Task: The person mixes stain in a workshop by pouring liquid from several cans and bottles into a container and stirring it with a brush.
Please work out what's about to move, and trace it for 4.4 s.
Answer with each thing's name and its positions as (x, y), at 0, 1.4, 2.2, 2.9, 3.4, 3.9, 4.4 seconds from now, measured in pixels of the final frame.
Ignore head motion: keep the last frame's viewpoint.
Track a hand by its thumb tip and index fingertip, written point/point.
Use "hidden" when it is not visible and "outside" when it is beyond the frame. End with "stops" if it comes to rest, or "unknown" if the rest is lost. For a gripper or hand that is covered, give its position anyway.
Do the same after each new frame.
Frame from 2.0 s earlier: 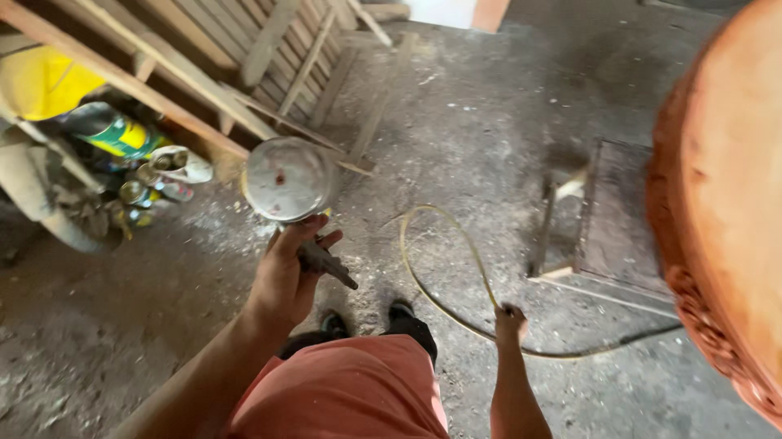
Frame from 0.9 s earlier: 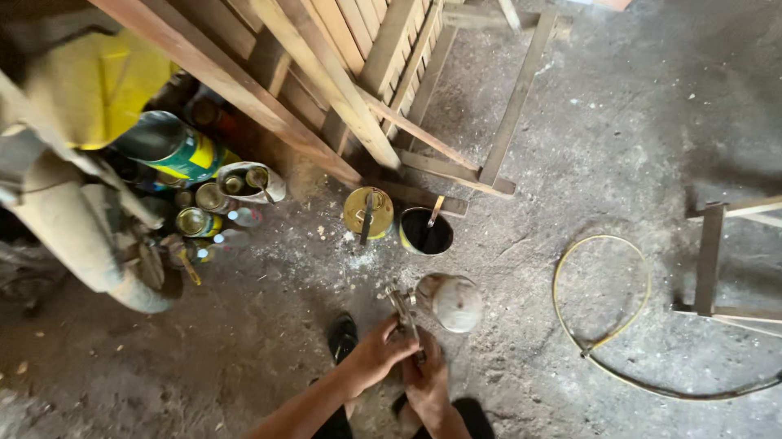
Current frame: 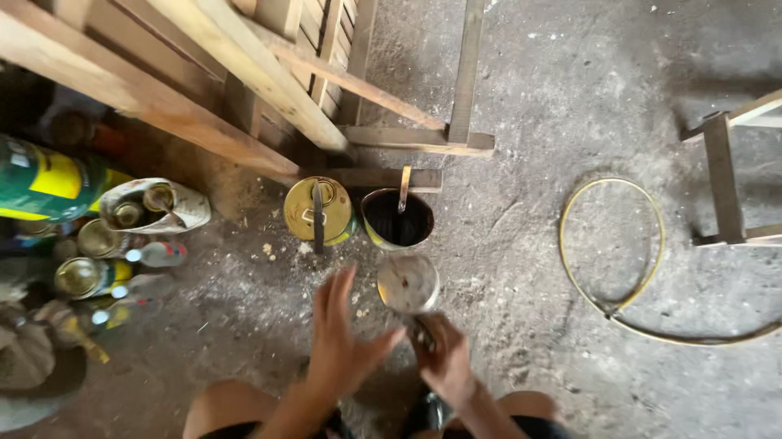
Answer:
metal spray gun: (413, 311) (462, 260) (432, 243) (448, 236) (452, 240) (431, 286) (391, 306)
round metal spray gun lid: (407, 282) (375, 215) (370, 213) (388, 222) (380, 213) (392, 277) (385, 272)
left hand: (396, 331)/(352, 278) (356, 253)/(354, 231) (351, 253)/(351, 239) (372, 258)/(361, 240) (371, 249)/(353, 225) (389, 334)/(352, 284) (383, 311)/(361, 272)
right hand: (416, 331)/(413, 318) (467, 301)/(475, 306) (439, 273)/(447, 266) (455, 271)/(462, 262) (462, 271)/(460, 262) (416, 309)/(414, 303) (401, 321)/(399, 311)

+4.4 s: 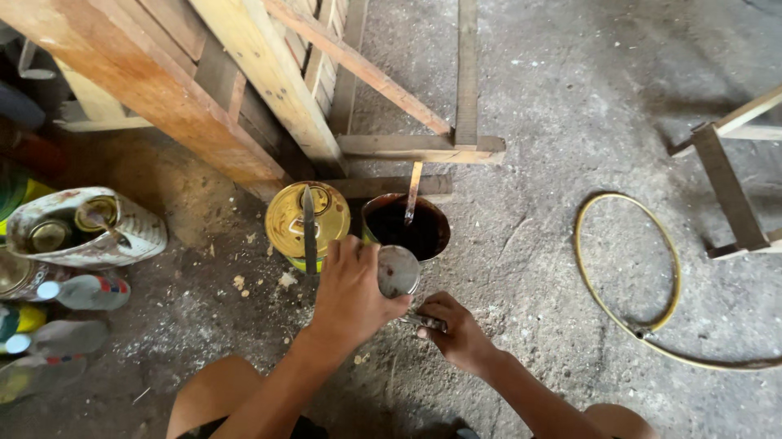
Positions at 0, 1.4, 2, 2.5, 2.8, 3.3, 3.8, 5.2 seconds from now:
metal spray gun: (409, 305) (445, 269) stops
round metal spray gun lid: (395, 271) (443, 222) (443, 222) hidden hidden hidden hidden hidden
empty open green and yellow can: hidden outside outside outside (17, 274) (133, 289) (190, 305) (200, 309)
left hand: (406, 301)/(378, 250) (319, 340)/(291, 296) outside (32, 304)/(11, 278) (13, 294)/outside (4, 197)/outside (7, 199)/outside outside
right hand: (419, 329)/(415, 317) (463, 272)/(472, 240) (269, 379)/(261, 337) (46, 313)/(3, 242) (132, 312)/(155, 306) (187, 323)/(207, 312) (226, 352)/(243, 344) (213, 316)/(223, 285)

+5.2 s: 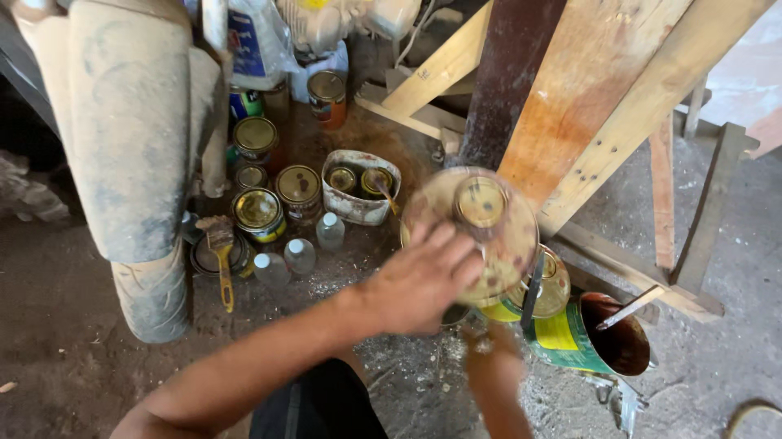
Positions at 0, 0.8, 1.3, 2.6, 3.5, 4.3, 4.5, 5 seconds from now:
empty open green and yellow can: (455, 315) (428, 276) stops
large green can with rust-stained top: (472, 238) (504, 402) (468, 402) (454, 374) (450, 359) (401, 343) stops
small round gold can cap: (480, 202) (532, 386) (486, 390) (483, 385) hidden hidden hidden (464, 370)
small brown can with gold lid: (299, 193) (299, 193) (299, 193) (300, 143) (347, 115) stops
small orange can with gold lid: (255, 141) (255, 141) (255, 141) (255, 141) (255, 141) (296, 123) (281, 122) (281, 122)
left hand: (441, 288)/(471, 265) outside/(512, 435) (457, 399)/(476, 370) (314, 167)/(294, 130) (329, 119)/(308, 94) (325, 131)/(293, 131) (346, 180)/(321, 176) (327, 177)/(317, 184)
right hand: (468, 328)/(486, 309) outside/(526, 430) (449, 438)/(452, 394) (424, 403)/(437, 385) (447, 386)/(460, 374) (395, 300)/(404, 268) (373, 291)/(382, 257) (331, 284)/(340, 253)

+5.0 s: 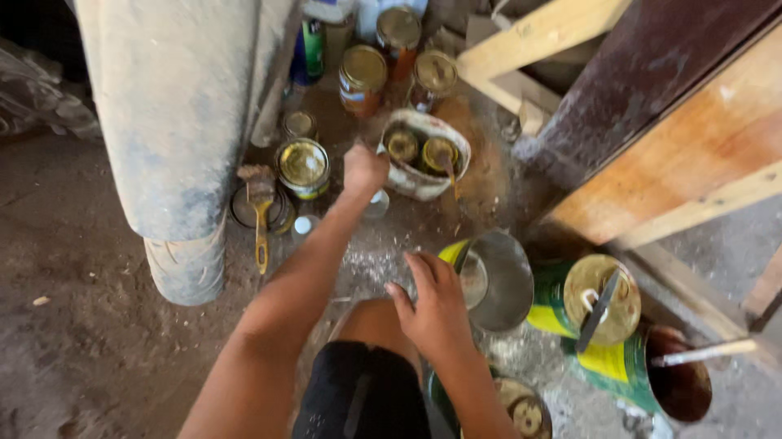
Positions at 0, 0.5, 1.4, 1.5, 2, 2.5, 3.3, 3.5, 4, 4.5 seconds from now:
tiny tin with yellow label: (299, 126) (299, 126) (299, 126) (299, 126) (297, 121) (318, 105) (318, 105) (318, 105) hidden hidden
small green and yellow can with gold lid: (303, 168) (303, 168) (303, 168) (303, 168) (303, 168) (286, 160) (291, 140) stops
white plastic tub holding small tins: (424, 155) (424, 155) (424, 155) (424, 155) (424, 155) (424, 155) (424, 155) (418, 164) (356, 125) (338, 119)
left hand: (387, 150)/(375, 156) (375, 120)/(358, 125) (349, 182)/(305, 132) (354, 178)/(304, 131) (321, 117)/(305, 105) (338, 161)/(313, 133) (392, 169)/(369, 165) (384, 148)/(370, 149) (341, 116)/(337, 122) (457, 301)/(426, 261)
right hand: (392, 287)/(408, 253) (388, 311)/(401, 275) (414, 306)/(431, 271) (392, 306)/(406, 267) (405, 299)/(414, 263) (401, 305)/(415, 268) (474, 360)/(492, 326) (487, 390)/(506, 357) (512, 415)/(532, 383) (562, 424)/(585, 401)

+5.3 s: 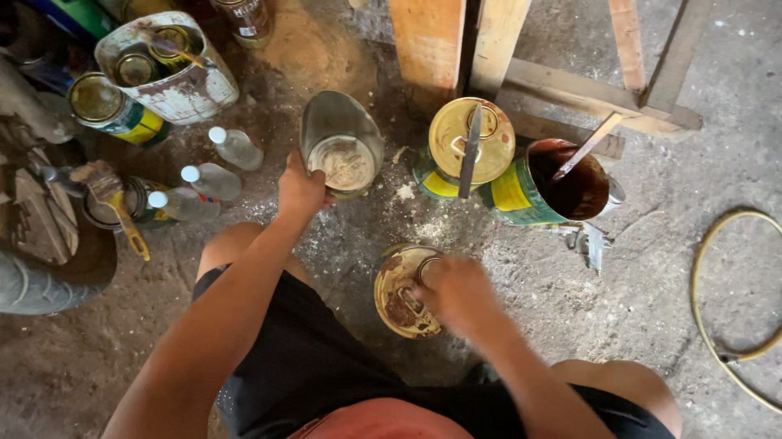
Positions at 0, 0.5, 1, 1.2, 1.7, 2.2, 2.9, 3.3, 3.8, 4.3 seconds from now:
large green can with rust-stained top: (409, 293) (416, 290) (416, 264) (420, 245) (415, 244) (414, 243) (421, 242) (444, 250) stops
small round gold can cap: (429, 271) (435, 272) (435, 242) (440, 230) (439, 228) (438, 225) (440, 227) (427, 231) (410, 249) (425, 255)
dark metal knife: (469, 151) (469, 151) (483, 159) (496, 190) (525, 263) (520, 253) (463, 226) (470, 260) (516, 243) (516, 243)
wooden-handled stirring brush: (588, 145) (588, 145) (588, 145) (588, 145) (588, 145) (588, 145) (588, 145) (588, 145) (598, 139) (608, 228)
left hand: (317, 173)/(309, 163) (409, 344)/(426, 304) (403, 294)/(424, 279) (399, 278)/(428, 261) (440, 249)/(431, 211) (428, 238)/(425, 221) (440, 248)/(436, 209) (431, 255)/(424, 214) (416, 284)/(408, 231) (443, 325)/(425, 274)
right hand: (417, 294)/(435, 282) (484, 269)/(488, 266) (473, 199)/(466, 180) (512, 233)/(509, 222) (471, 232)/(474, 226) (461, 226)/(467, 225) (462, 225)/(468, 229) (490, 249)/(491, 244) (589, 123)/(596, 128) (586, 231)/(586, 213)

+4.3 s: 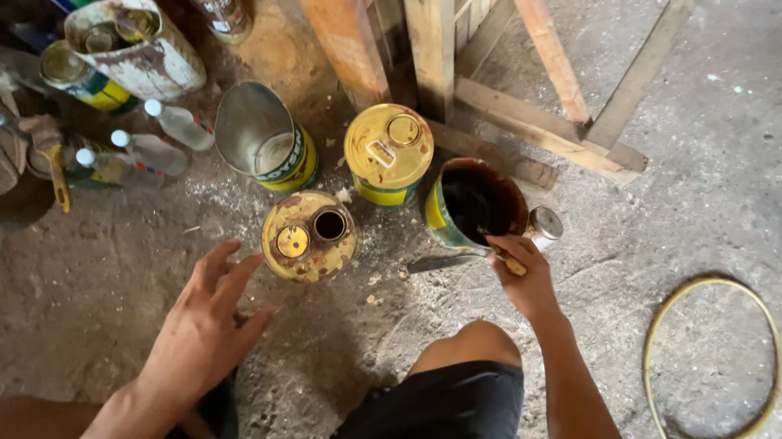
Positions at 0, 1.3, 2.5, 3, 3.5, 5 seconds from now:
open green can of dark stain: (475, 205) (469, 251) (448, 260) (392, 263) (381, 268) (323, 255)
wooden-handled stirring brush: (505, 256) (492, 308) (459, 344) (404, 333) (387, 316) (305, 271)
left hand: (271, 312)/(255, 255) (277, 204)/(262, 166) (315, 230)/(302, 188) (310, 200)/(293, 161) (310, 193)/(292, 156) (310, 193)/(289, 161)
right hand: (489, 258)/(490, 238) (486, 298)/(494, 280) (488, 329)/(472, 302) (444, 329)/(431, 299) (432, 323)/(420, 292) (355, 286)/(362, 268)

